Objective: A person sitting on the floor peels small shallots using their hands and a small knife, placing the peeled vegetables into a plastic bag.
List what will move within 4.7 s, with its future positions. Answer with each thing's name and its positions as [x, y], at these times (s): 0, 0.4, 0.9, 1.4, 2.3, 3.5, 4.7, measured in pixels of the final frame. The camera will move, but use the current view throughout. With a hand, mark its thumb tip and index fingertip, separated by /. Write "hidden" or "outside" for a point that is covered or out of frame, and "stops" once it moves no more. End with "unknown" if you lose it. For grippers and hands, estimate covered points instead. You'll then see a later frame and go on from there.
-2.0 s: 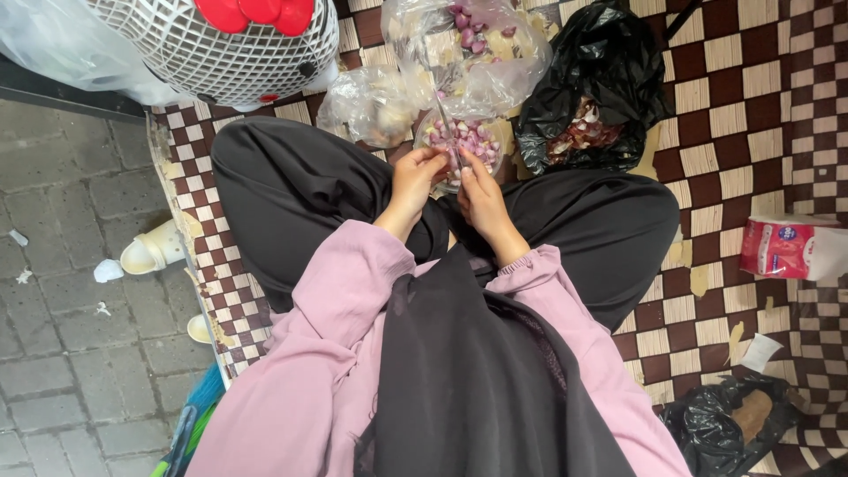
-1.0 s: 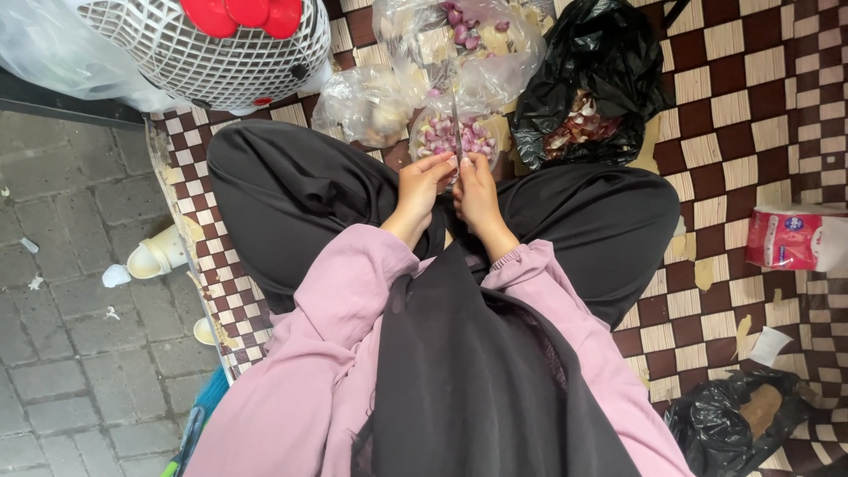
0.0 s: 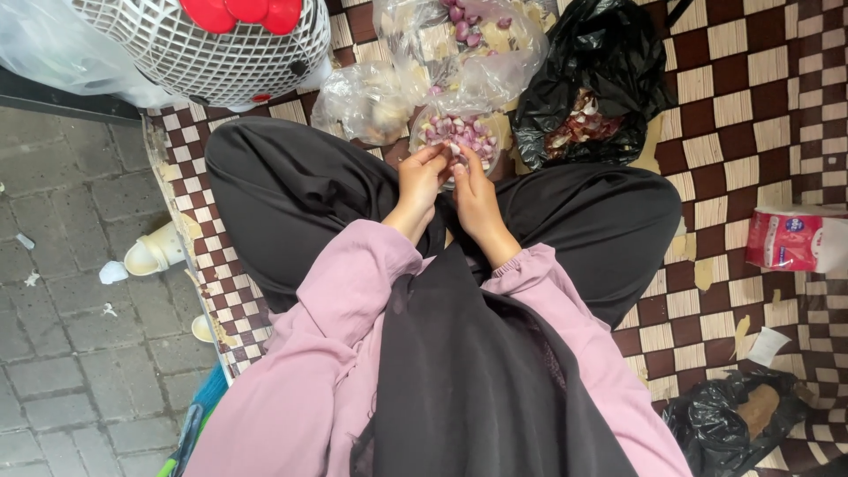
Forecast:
small kitchen knife: [450, 138] [449, 138] [450, 140] [461, 134] [486, 139] [504, 127] [453, 126]
small purple shallot: hidden hidden hidden hidden hidden [454, 27] [461, 155]
left hand: [449, 149]/[447, 142] [446, 158]/[447, 148] [447, 161]/[448, 154] [451, 153]/[452, 148] [443, 138]/[442, 128] [460, 43]/[462, 33] [459, 157]/[459, 145]
right hand: [457, 169]/[456, 146] [455, 166]/[458, 152] [456, 162]/[459, 154] [474, 153]/[466, 152] [496, 150]/[490, 139] [507, 146]/[498, 135] [465, 165]/[466, 146]

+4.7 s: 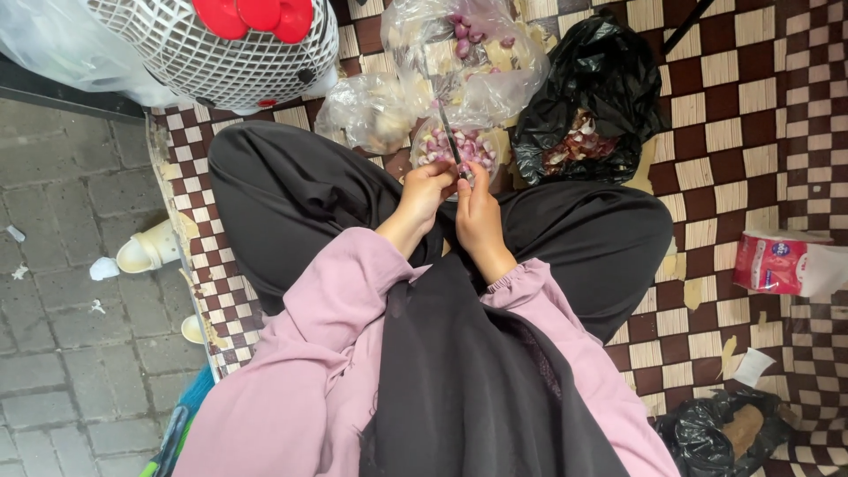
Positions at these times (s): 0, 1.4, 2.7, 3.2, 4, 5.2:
small kitchen knife: [452, 143] [448, 153] [454, 155] [469, 152] [458, 160] [461, 151]
right hand: [462, 181]/[464, 163] [461, 183]/[451, 165] [461, 177]/[459, 172] [480, 170]/[470, 159] [466, 182]/[458, 164] [474, 179]/[464, 166]

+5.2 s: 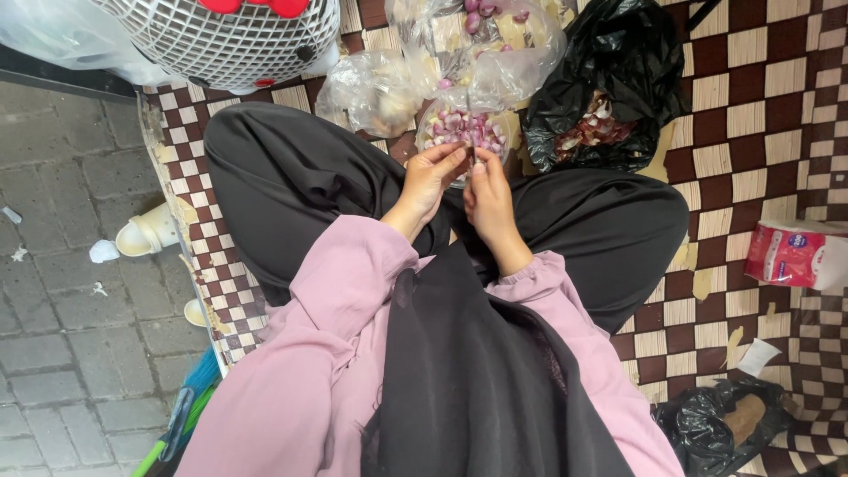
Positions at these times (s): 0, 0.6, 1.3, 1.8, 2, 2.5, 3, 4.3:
small kitchen knife: [470, 135] [464, 147] [455, 145] [459, 141] [458, 136] [476, 134] [481, 136] [450, 136]
left hand: [463, 150]/[463, 143] [458, 151]/[458, 143] [457, 150]/[455, 143] [460, 149]/[458, 147] [461, 148]/[461, 148] [462, 153]/[463, 145] [462, 154]/[456, 132] [454, 153]/[441, 131]
right hand: [483, 165]/[473, 150] [472, 175]/[466, 148] [465, 178]/[463, 147] [471, 173]/[464, 147] [470, 173]/[463, 147] [491, 166]/[476, 151] [493, 163]/[477, 151] [460, 172]/[460, 145]

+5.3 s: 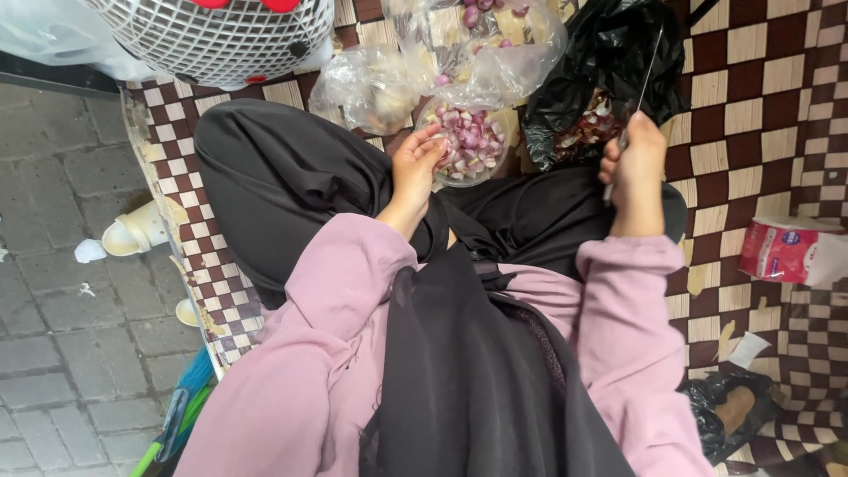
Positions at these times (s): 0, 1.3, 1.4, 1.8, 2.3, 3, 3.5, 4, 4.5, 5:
small kitchen knife: [637, 109] [637, 109] [638, 109] [638, 108] [640, 108] [646, 104] [608, 86] [618, 93] [624, 108] [636, 105]
left hand: [443, 144]/[434, 126] [478, 132]/[474, 124] [481, 131]/[474, 122] [481, 124]/[480, 123] [573, 145]/[570, 141] [577, 94]/[572, 86] [427, 138]/[434, 130] [426, 141]/[433, 134] [426, 151]/[430, 143] [423, 156]/[437, 148]
right hand: [646, 115]/[635, 109] [646, 111]/[636, 108] [645, 112]/[637, 109] [647, 110]/[635, 108] [648, 109]/[638, 107] [654, 107]/[642, 97] [582, 112]/[666, 67] [590, 128]/[664, 73] [605, 138]/[676, 88] [610, 124]/[675, 97]

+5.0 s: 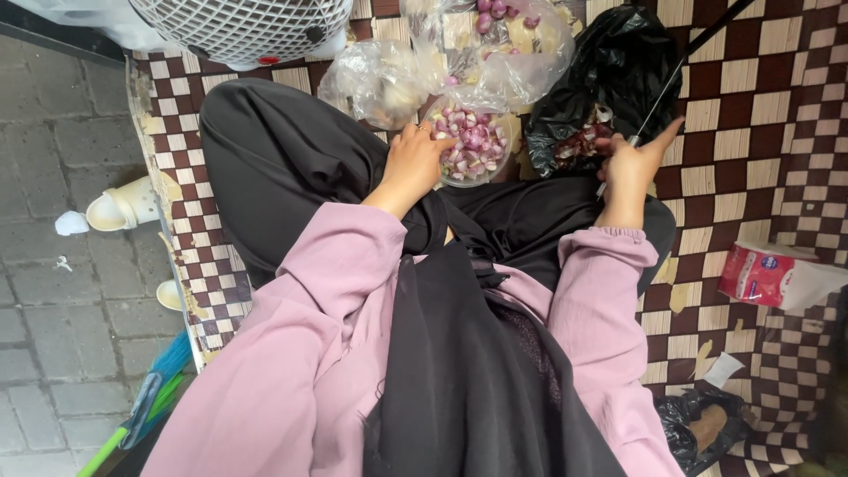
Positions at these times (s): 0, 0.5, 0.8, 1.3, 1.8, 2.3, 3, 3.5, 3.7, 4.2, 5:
small kitchen knife: [644, 123] [642, 122] [641, 120] [638, 114] [635, 113] [643, 119] [611, 110] [607, 112] [601, 115] [597, 113] [479, 134]
small purple shallot: hidden hidden hidden hidden hidden hidden hidden hidden outside [491, 27] [477, 143]
left hand: [438, 154]/[453, 148] [438, 158]/[447, 156] [446, 162]/[460, 147] [456, 158]/[486, 140] [452, 174]/[486, 141] [477, 87]/[493, 72] [494, 11]/[482, 13] [495, 22]/[491, 21] [494, 25]/[496, 25] [504, 38]/[500, 26] [475, 146]/[473, 135]
right hand: [618, 138]/[681, 119] [619, 132]/[681, 110] [617, 134]/[674, 114] [607, 130]/[664, 109] [611, 130]/[670, 108] [624, 129]/[669, 122] [590, 131]/[634, 110] [586, 134]/[630, 115] [581, 136]/[625, 116] [606, 123]/[617, 110] [487, 165]/[484, 140]

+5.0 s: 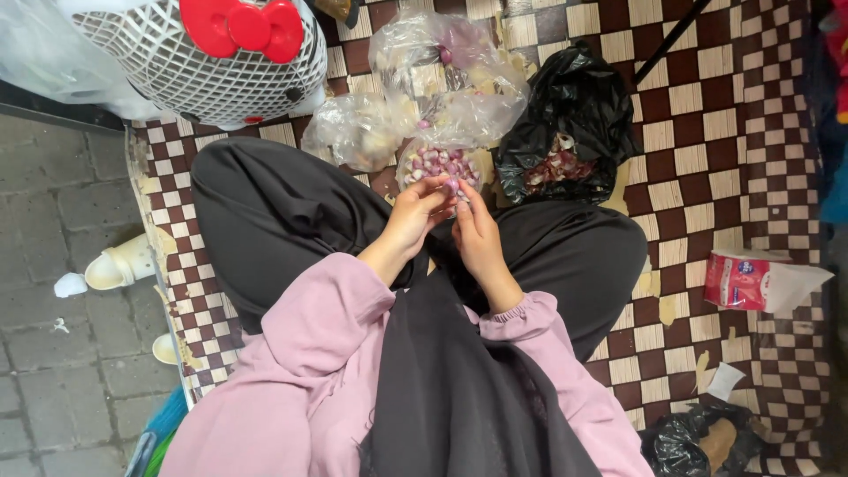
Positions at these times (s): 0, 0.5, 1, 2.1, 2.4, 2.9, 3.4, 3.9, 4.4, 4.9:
small kitchen knife: [450, 179] [445, 166] [445, 172] [440, 180] [444, 178] [436, 176] [441, 169] [431, 179] [435, 179] [445, 170]
small purple shallot: [450, 187] [452, 192] [444, 193] [428, 184] [435, 187] [440, 195] [430, 189] [432, 192] [439, 195] [425, 191]
left hand: [448, 189]/[447, 180] [449, 191]/[448, 185] [444, 196]/[441, 188] [429, 184]/[423, 178] [436, 188]/[431, 180] [437, 196]/[436, 190] [427, 189]/[424, 177] [432, 191]/[431, 186] [433, 201]/[433, 193] [424, 190]/[423, 185]
right hand: [460, 205]/[456, 184] [457, 205]/[454, 187] [452, 196]/[446, 192] [448, 200]/[452, 190] [451, 201]/[447, 182] [442, 200]/[441, 191] [455, 195]/[449, 180] [442, 205]/[434, 191] [441, 197]/[440, 194] [456, 192]/[446, 187]

